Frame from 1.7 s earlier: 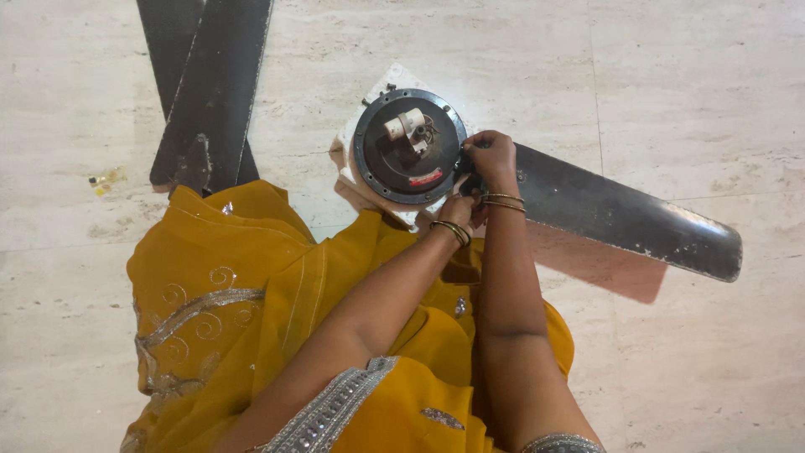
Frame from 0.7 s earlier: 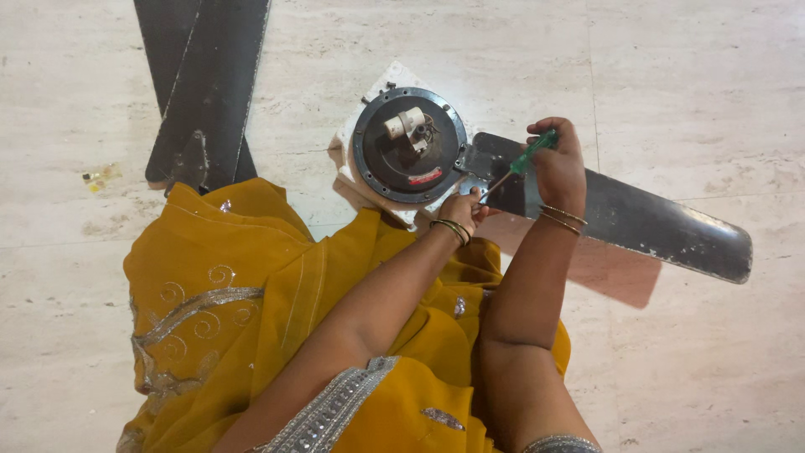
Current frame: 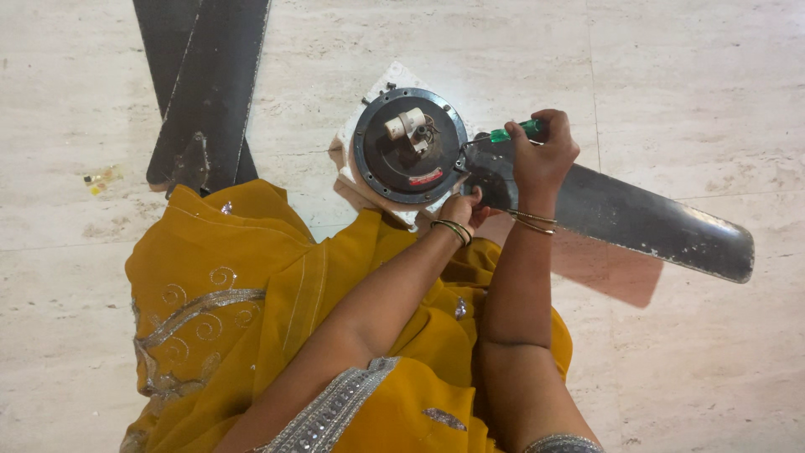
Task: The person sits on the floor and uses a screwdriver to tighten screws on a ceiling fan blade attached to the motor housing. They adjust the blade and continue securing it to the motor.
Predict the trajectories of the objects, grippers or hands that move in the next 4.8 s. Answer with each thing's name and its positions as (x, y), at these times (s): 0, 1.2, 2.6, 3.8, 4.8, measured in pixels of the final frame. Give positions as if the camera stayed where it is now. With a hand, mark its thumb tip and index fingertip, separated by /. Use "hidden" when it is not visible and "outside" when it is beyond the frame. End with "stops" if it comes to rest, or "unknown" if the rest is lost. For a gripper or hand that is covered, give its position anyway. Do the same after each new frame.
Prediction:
green-handled screwdriver: (506, 133) (477, 151) (484, 174) (483, 178) (482, 184)
dark metal fan blade: (618, 213) (606, 212) (565, 195) stops
right hand: (508, 122)/(534, 119) (464, 150)/(465, 141) (463, 168)/(460, 163) (458, 161)/(458, 156) (464, 159)/(466, 156)

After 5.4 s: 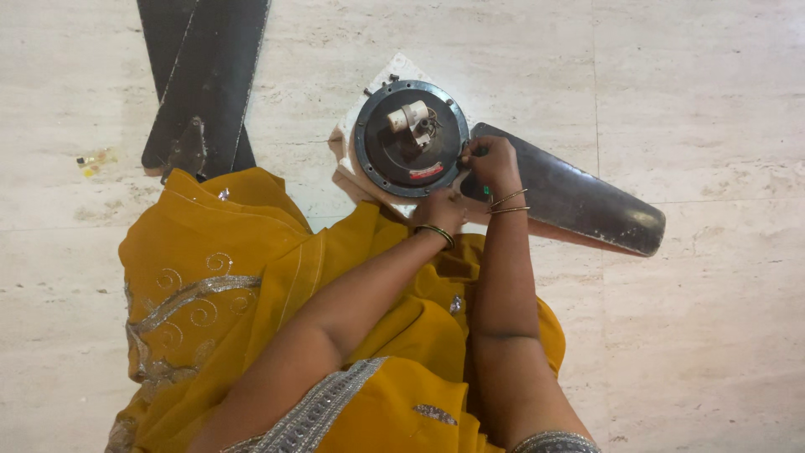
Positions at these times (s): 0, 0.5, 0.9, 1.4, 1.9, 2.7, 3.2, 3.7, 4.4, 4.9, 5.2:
green-handled screwdriver: (485, 185) (486, 187) (489, 191) (490, 191) (518, 145) (510, 148) (492, 147) (491, 146) (493, 141) (495, 144) (490, 148)
left hand: (458, 199)/(458, 200) (459, 165)/(458, 161) (461, 161)/(458, 164) (466, 159)/(463, 161) stops
right hand: (466, 158)/(468, 153) (465, 158)/(470, 157) (467, 159)/(470, 159) (476, 161)/(475, 156) (530, 140)/(541, 132) (518, 136)/(531, 132) (494, 130)/(511, 133) (493, 140)/(503, 131) (484, 128)/(510, 132) (486, 128)/(506, 133) (496, 138)/(504, 120)

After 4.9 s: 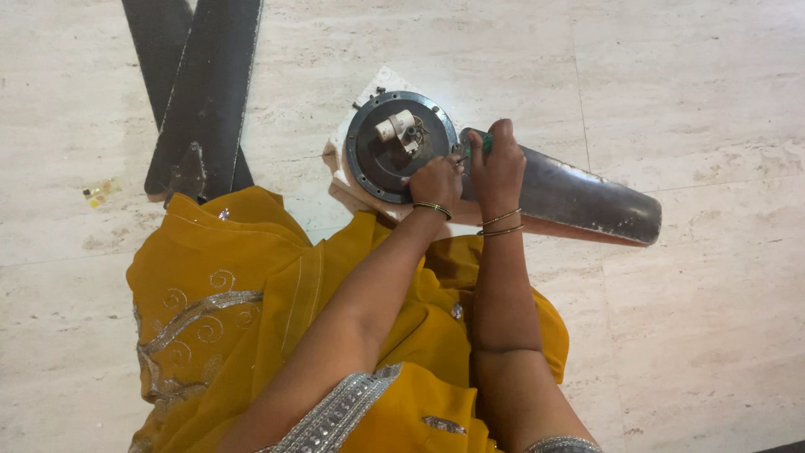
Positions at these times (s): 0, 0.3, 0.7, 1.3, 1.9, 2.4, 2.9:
green-handled screwdriver: (481, 146) (475, 150) (481, 147) (498, 149) (488, 150) (485, 152) (476, 156)
right hand: (470, 130)/(490, 135) (480, 140)/(487, 122) (481, 137)/(489, 134) (507, 133)/(513, 134) (493, 138)/(499, 136) (486, 148)/(492, 139) (479, 146)/(487, 142)

